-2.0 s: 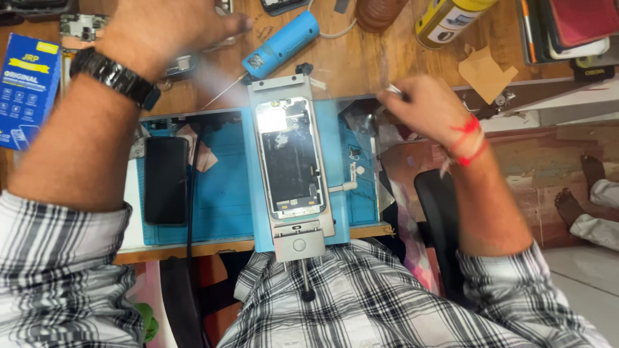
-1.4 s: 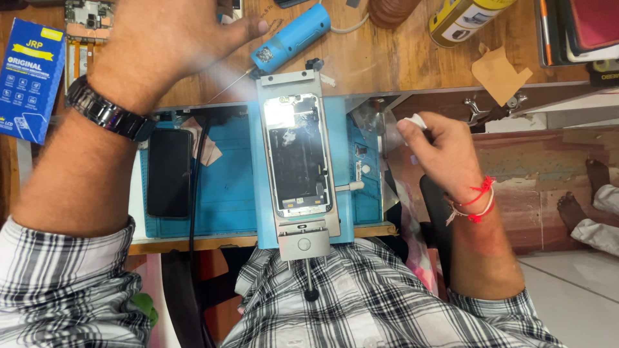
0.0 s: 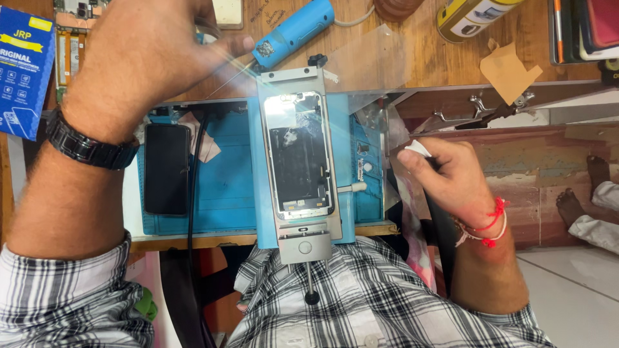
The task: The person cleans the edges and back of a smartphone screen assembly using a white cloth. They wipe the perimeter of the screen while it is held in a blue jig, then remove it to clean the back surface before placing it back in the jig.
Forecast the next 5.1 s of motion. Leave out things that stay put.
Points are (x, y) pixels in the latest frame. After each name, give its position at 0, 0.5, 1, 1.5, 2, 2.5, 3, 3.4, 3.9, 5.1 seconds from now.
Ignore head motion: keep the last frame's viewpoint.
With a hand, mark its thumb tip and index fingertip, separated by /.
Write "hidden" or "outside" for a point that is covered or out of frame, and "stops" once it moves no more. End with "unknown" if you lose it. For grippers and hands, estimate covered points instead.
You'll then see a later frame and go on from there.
white cloth: (418, 149) (407, 161) (387, 170) (379, 192) (370, 180) (412, 150) (413, 160) (389, 191) (359, 203) (393, 158)
blue spool of gold cutting wire: (204, 38) (202, 46) (193, 55) (202, 67) (183, 69) (185, 49) (215, 21) (200, 33) (192, 64) (196, 29)
left hand: (246, 44)/(218, 26) (244, 53)/(205, 33) (231, 54)/(193, 43) (240, 65)/(207, 62) (219, 63)/(192, 73) (226, 47)/(197, 49) (241, 20)/(229, 16) (236, 38)/(214, 27) (232, 69)/(197, 66) (220, 31)/(206, 26)
right hand: (403, 157)/(409, 162) (395, 170)/(404, 179) (374, 182)/(388, 185) (366, 204)/(385, 205) (358, 194)/(379, 194) (395, 151)/(400, 163) (395, 161)/(401, 176) (372, 195)/(389, 199) (348, 218)/(375, 214) (376, 163)/(380, 174)

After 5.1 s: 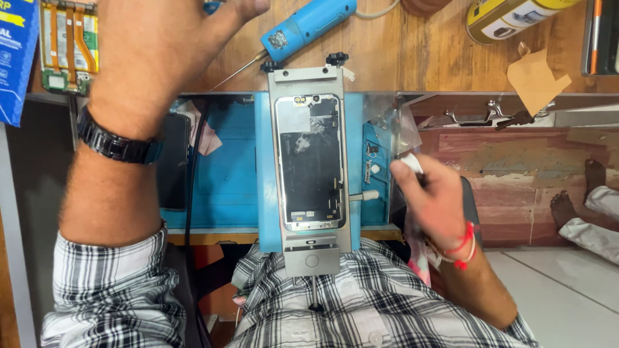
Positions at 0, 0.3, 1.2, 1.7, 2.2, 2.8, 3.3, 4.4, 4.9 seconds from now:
white cloth: (412, 163) (394, 138) (448, 68) (466, 73) (454, 118) (437, 144) (435, 151) (432, 165) (408, 186)
blue spool of gold cutting wire: (212, 6) outside hidden hidden outside (192, 13) (197, 19) (194, 14) (191, 22)
right hand: (394, 167)/(396, 178) (383, 139)/(385, 155) (431, 74)/(427, 82) (449, 74)/(448, 88) (441, 122)/(438, 130) (426, 155)/(422, 153) (422, 162)/(419, 160) (422, 177)/(419, 176) (397, 201)/(398, 195)

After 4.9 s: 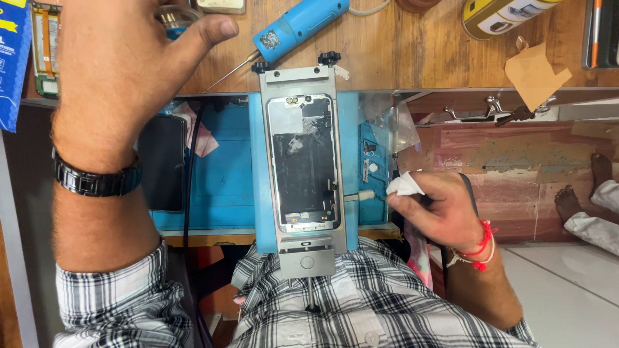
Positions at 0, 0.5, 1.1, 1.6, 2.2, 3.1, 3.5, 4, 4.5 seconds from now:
white cloth: (404, 185) (390, 189) (383, 194) (378, 196) (374, 198) (369, 218) (370, 198) (364, 205) (359, 218)
blue spool of gold cutting wire: (176, 24) (164, 34) (165, 51) (153, 55) (159, 57) (182, 64) (154, 67) (164, 62) (176, 65)
left hand: (217, 40)/(189, 18) (207, 47)/(173, 31) (204, 49)/(173, 49) (195, 50)/(165, 50) (197, 46)/(177, 52) (217, 59)/(193, 64) (196, 55)/(178, 65) (200, 52)/(181, 58) (209, 55)/(189, 59)
right hand: (393, 200)/(394, 194) (380, 204)/(382, 196) (373, 211)/(374, 198) (366, 218)/(377, 204) (364, 223)/(384, 207) (357, 246)/(384, 230) (357, 229)/(377, 209) (352, 235)/(376, 215) (349, 249)/(376, 230)

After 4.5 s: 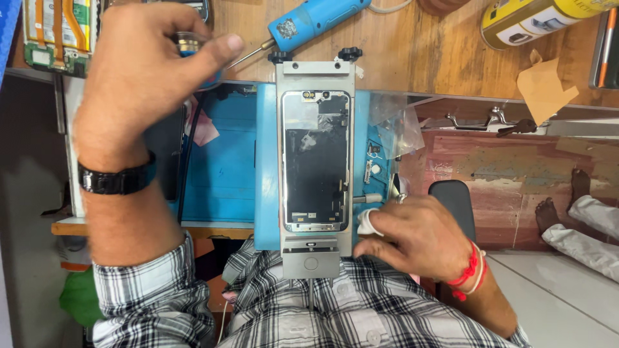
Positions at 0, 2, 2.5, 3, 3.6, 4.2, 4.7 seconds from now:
white cloth: (368, 222) (390, 197) (389, 194) (381, 191) (386, 189) (382, 191) (382, 198)
blue spool of gold cutting wire: (192, 49) hidden hidden (157, 33) (149, 39) (153, 45) (158, 48)
right hand: (356, 254)/(384, 235) (376, 222)/(389, 208) (377, 216)/(401, 204) (371, 213)/(390, 198) (373, 213)/(396, 197) (370, 218)/(390, 201) (371, 226)/(394, 207)

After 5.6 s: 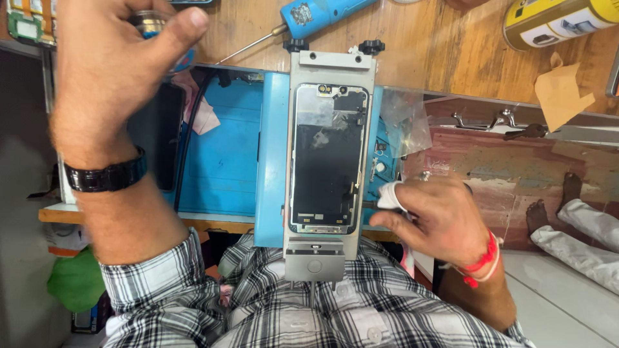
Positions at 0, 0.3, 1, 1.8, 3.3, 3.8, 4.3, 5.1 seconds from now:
white cloth: (389, 196) (379, 205) (392, 199) (383, 209) (386, 204) (383, 200) (387, 200) (383, 211)
blue spool of gold cutting wire: (155, 29) (166, 23) (158, 21) (170, 22) hidden hidden (162, 22) (170, 26)
left hand: (199, 22)/(184, 38) (204, 17)/(191, 24) (194, 21)/(181, 20) (219, 29)/(193, 26) unknown
right hand: (373, 223)/(390, 203) (365, 236)/(392, 215) (373, 240)/(383, 202) (370, 251)/(398, 224) (373, 250)/(392, 214) (368, 243)/(407, 217) (372, 239)/(386, 211) (369, 249)/(399, 223)

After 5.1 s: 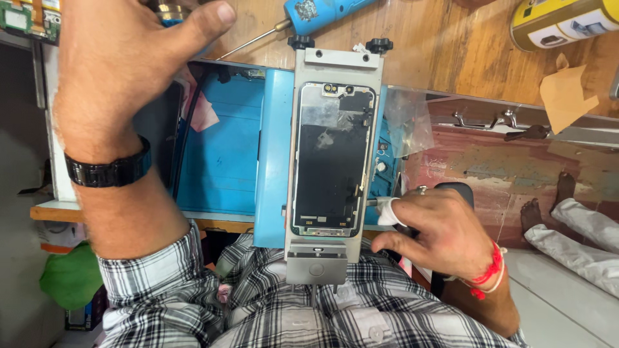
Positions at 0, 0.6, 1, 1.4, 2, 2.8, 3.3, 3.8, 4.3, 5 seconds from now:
white cloth: (388, 212) (389, 196) (388, 219) (388, 203) (388, 190) (410, 181) (418, 194) (388, 213) (387, 196) (399, 208)
blue spool of gold cutting wire: (172, 15) (144, 15) (180, 26) (150, 27) (127, 28) hidden hidden hidden (169, 16) (203, 20)
left hand: (212, 21)/(190, 10) (185, 29)/(165, 22) (219, 31)/(196, 27) (183, 33)/(170, 32) (156, 29)/(149, 34) (162, 16)/(153, 20) unknown
right hand: (373, 251)/(404, 225) (372, 239)/(397, 213) (374, 257)/(407, 233) (373, 246)/(399, 214) (371, 231)/(392, 202) (389, 198)/(401, 185) (392, 209)/(407, 196) (369, 243)/(375, 213) (366, 234)/(381, 201) (381, 249)/(392, 211)

